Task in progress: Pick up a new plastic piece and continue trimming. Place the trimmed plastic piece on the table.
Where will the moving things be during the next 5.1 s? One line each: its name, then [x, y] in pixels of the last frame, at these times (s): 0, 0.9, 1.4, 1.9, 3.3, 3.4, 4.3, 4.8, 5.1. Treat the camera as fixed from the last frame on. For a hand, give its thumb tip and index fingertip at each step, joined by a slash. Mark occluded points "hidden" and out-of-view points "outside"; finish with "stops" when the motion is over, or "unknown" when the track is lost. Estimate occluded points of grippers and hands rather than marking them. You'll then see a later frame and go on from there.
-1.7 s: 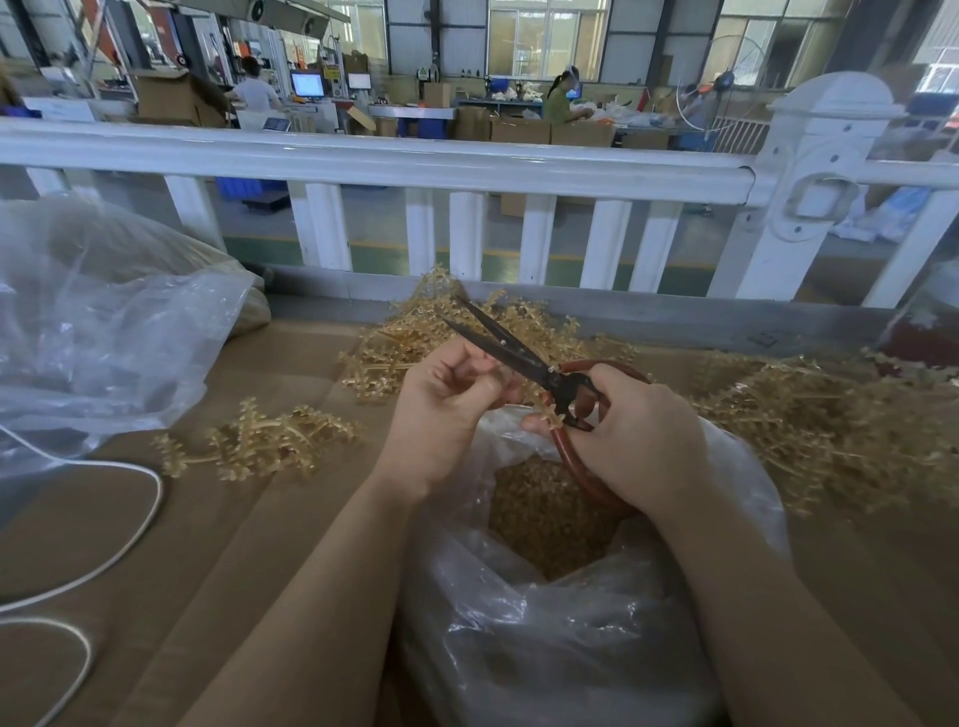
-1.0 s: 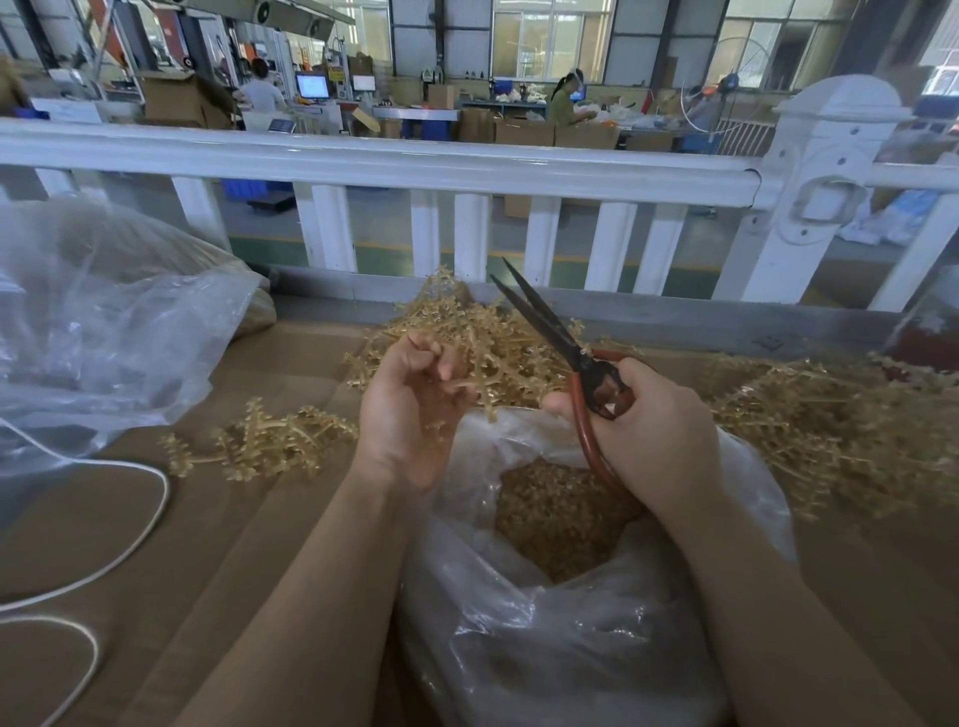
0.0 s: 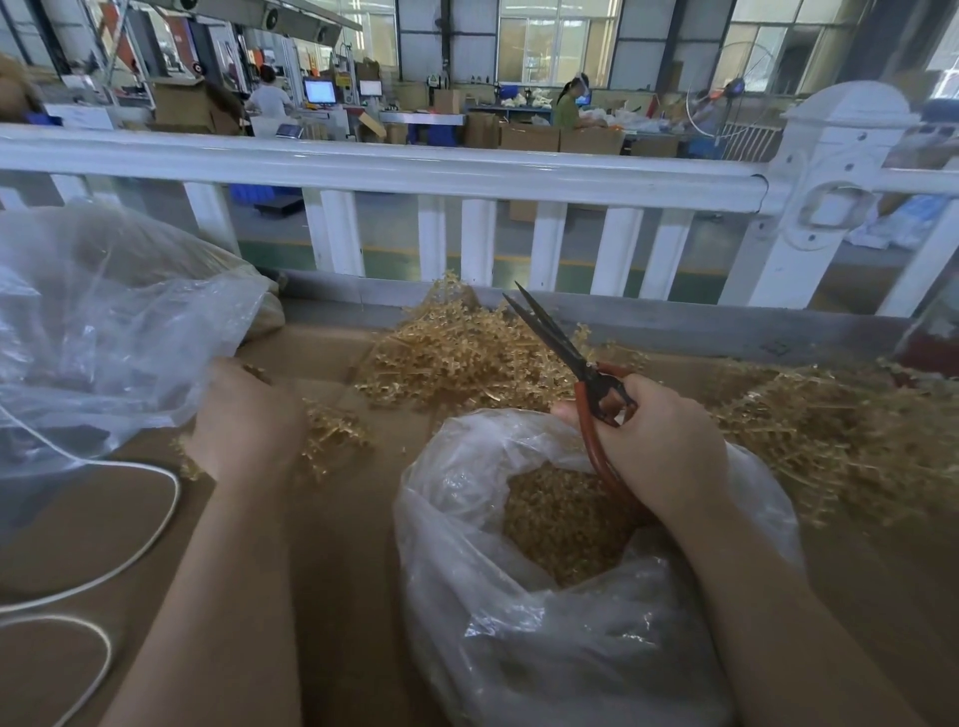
red-handled scissors: [589, 378] [581, 385] [584, 383] [587, 381] [614, 354] [605, 357] [599, 358] [658, 342] [680, 330]
golden plastic sprig: [279, 405] [290, 426] stops
golden plastic sprig: hidden hidden hidden hidden [557, 384] [550, 384] [557, 382] [580, 362] [579, 349]
left hand: [257, 385]/[240, 382] [493, 415]/[499, 386] [542, 431]/[541, 386] [518, 397]/[523, 396] [569, 375]/[538, 395] [530, 356]/[522, 386] [549, 390]/[559, 386] [447, 351]/[463, 356] [461, 376]/[452, 397]
right hand: [556, 404]/[602, 413] [549, 404]/[593, 404] [554, 403]/[598, 412] [558, 401]/[603, 421] [569, 386]/[574, 384] [562, 390]/[569, 389] [573, 380]/[582, 399] [616, 365]/[612, 377] [621, 353]/[612, 373]

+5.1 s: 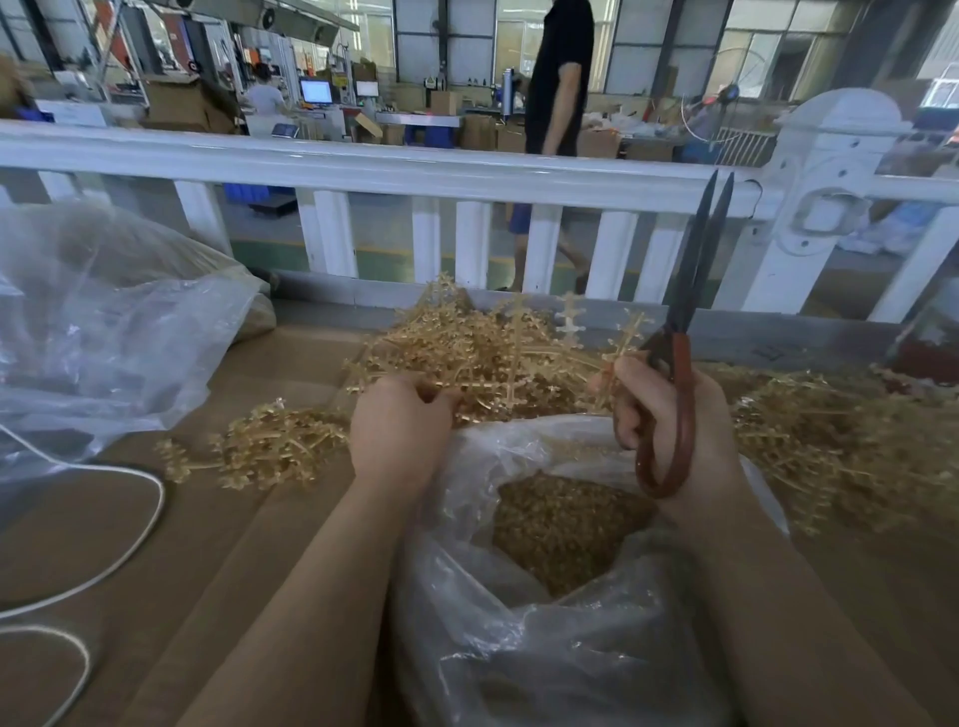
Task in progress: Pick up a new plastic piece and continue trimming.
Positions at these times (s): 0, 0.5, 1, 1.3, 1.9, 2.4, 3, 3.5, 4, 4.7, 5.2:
red-handled scissors: [674, 336] [623, 353] [627, 350] [615, 356] [617, 353] [617, 353] [606, 356] [612, 353] [614, 347] [581, 387] [567, 399]
golden plastic sprig: [572, 354] [554, 377] [523, 387] [521, 389] [525, 390] [533, 379] [541, 390] [537, 419] [529, 403] [489, 387] [480, 391]
left hand: [454, 380]/[445, 401] [587, 409]/[558, 367] [542, 391]/[542, 395] [538, 387]/[537, 388] [543, 388]/[542, 382] [541, 388]/[535, 384] [553, 415]/[534, 370] [561, 419]/[561, 409] [562, 417]/[553, 416] [505, 357]/[515, 378] [494, 369]/[495, 386]
right hand: [615, 359]/[606, 379] [570, 381]/[574, 385] [577, 380]/[563, 382] [563, 391]/[561, 392] [563, 383]/[569, 392] [576, 361]/[570, 403] [551, 400]/[565, 401] [552, 403]/[565, 396] [550, 393]/[563, 390] [538, 417]/[567, 404] [528, 437]/[556, 408]

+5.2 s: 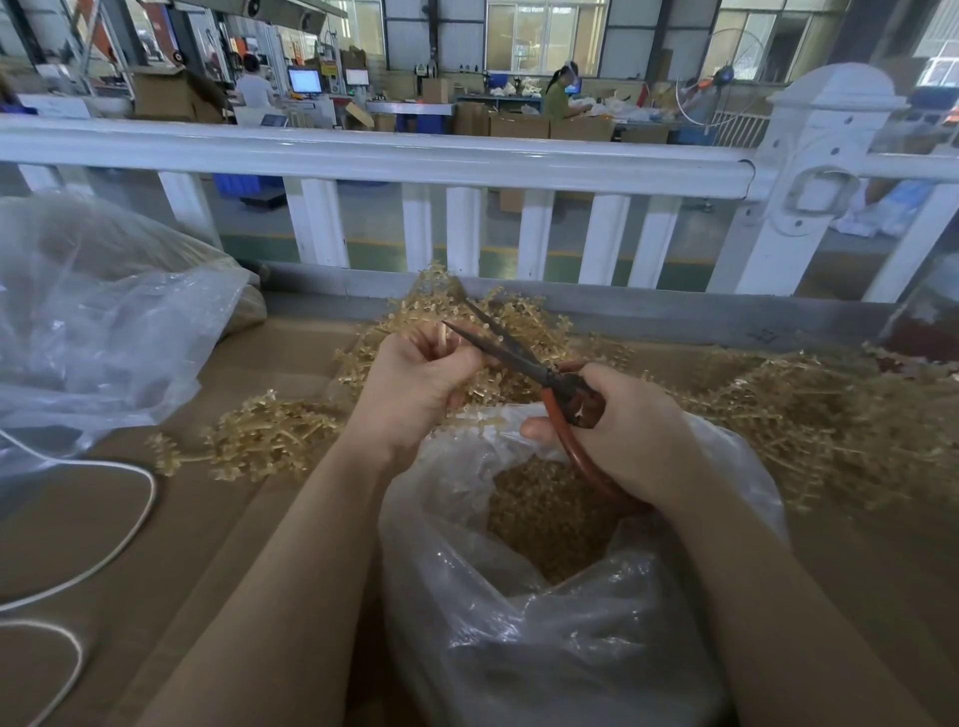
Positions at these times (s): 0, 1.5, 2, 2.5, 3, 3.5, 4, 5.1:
golden plastic sprig: [470, 378] [469, 390] [469, 393] [470, 397] [472, 403] [481, 413] [481, 423] [477, 429]
left hand: [484, 355]/[484, 372] [481, 347]/[503, 357] [477, 356]/[501, 355] [484, 360]/[507, 364] [477, 345]/[485, 345] [484, 367]/[494, 371] [486, 375]/[489, 387] [475, 376]/[497, 362]
right hand: [518, 422]/[548, 393] [525, 426]/[564, 413] [522, 424]/[557, 407] [522, 425]/[559, 412] [525, 427]/[565, 416] [527, 422]/[571, 413] [530, 430]/[572, 424] [526, 439]/[568, 426]

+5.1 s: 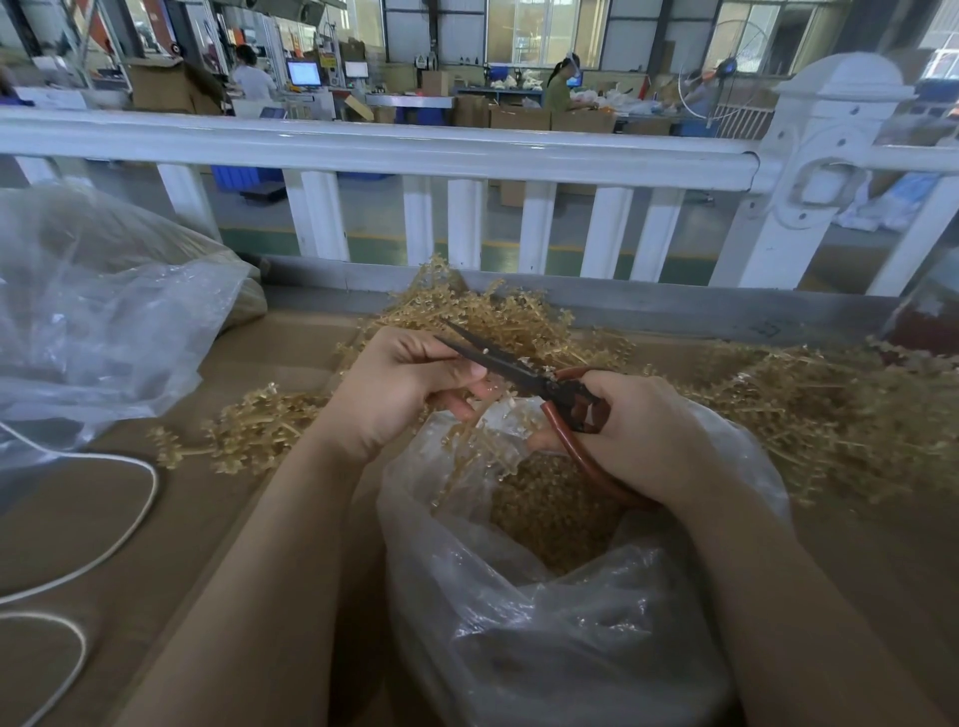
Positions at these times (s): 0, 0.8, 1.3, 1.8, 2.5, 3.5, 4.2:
red-handled scissors: [554, 391] [555, 396] [574, 364] [590, 340] [578, 344] [664, 305] [578, 357]
golden plastic sprig: [479, 423] [476, 423] [481, 408] [498, 408] [523, 406] [576, 332] [495, 352]
left hand: [477, 370]/[499, 356] [475, 373]/[492, 372] [472, 355]/[485, 363] [500, 357]/[508, 363] [521, 330]/[524, 314] [579, 408]/[579, 411] [492, 332]/[498, 337]
right hand: [528, 433]/[570, 420] [525, 432]/[574, 430] [539, 403]/[553, 407] [559, 367]/[552, 401] [537, 399]/[538, 400] [606, 329]/[599, 360] [534, 398]/[567, 380]

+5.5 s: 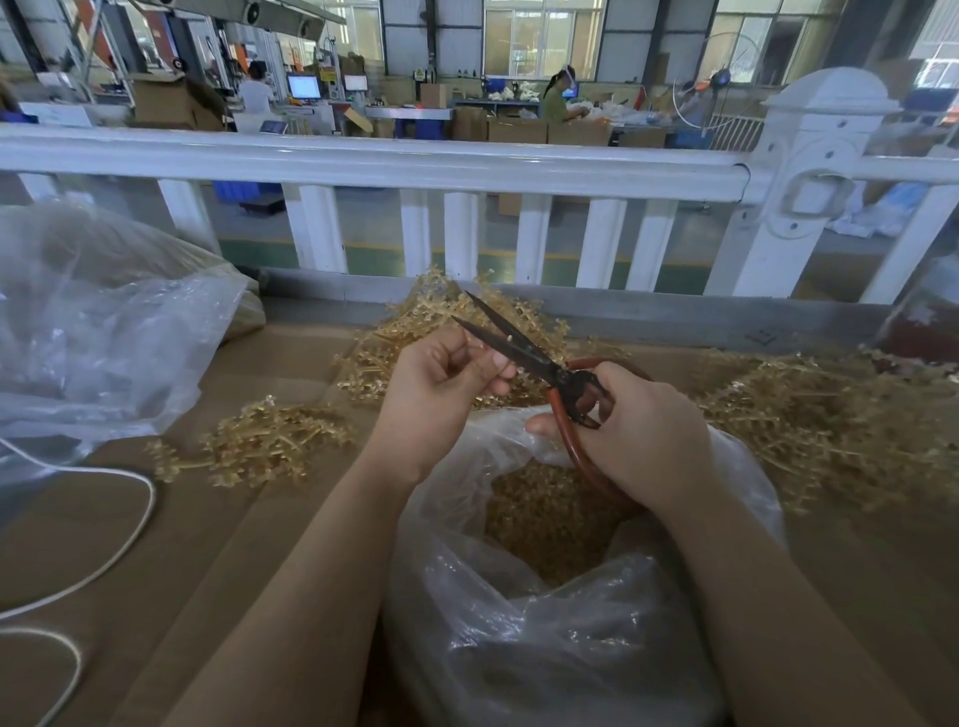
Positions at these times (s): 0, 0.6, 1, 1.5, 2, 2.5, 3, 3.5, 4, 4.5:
red-handled scissors: [562, 379] [562, 382] [558, 385] [558, 384] [559, 383] [563, 378] [568, 366] [586, 352] [559, 371] [556, 380]
golden plastic sprig: [494, 360] [484, 361] [483, 360] [482, 348] [489, 348] [489, 335] [534, 385] [534, 377] [522, 371] [509, 374]
left hand: [495, 356]/[504, 353] [485, 361]/[495, 359] [489, 367]/[501, 364] [489, 363]/[500, 363] [502, 377]/[511, 383] [504, 374]/[506, 380] [531, 398]/[545, 384] [520, 361]/[519, 370] [504, 355]/[506, 361] [494, 369]/[507, 357]
right hand: [525, 416]/[565, 390] [526, 422]/[570, 396] [522, 418]/[566, 396] [524, 422]/[557, 402] [526, 417]/[555, 389] [528, 413]/[575, 417] [524, 392]/[537, 400] [547, 380]/[556, 391] [518, 414]/[572, 374] [516, 419]/[573, 382]

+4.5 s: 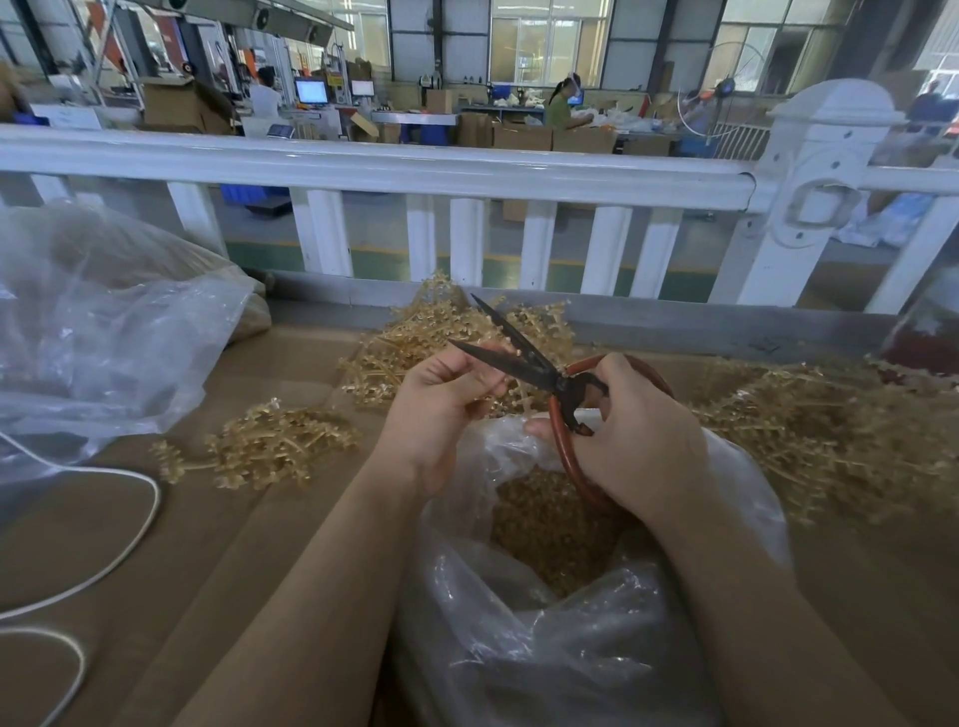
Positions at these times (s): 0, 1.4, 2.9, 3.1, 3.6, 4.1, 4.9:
red-handled scissors: [562, 387] [560, 395] [560, 393] [559, 392] [560, 388] [569, 382] [608, 344]
left hand: [500, 375]/[514, 363] [482, 361]/[495, 361] [482, 357]/[499, 361] [481, 359]/[500, 360] [485, 359]/[507, 354] [452, 339]/[462, 340] [469, 346]/[482, 345]
right hand: [522, 426]/[579, 389] [527, 431]/[599, 420] [523, 439]/[585, 422] [520, 437]/[577, 419] [522, 437]/[588, 420] [533, 416]/[556, 384] [557, 383]/[576, 384]

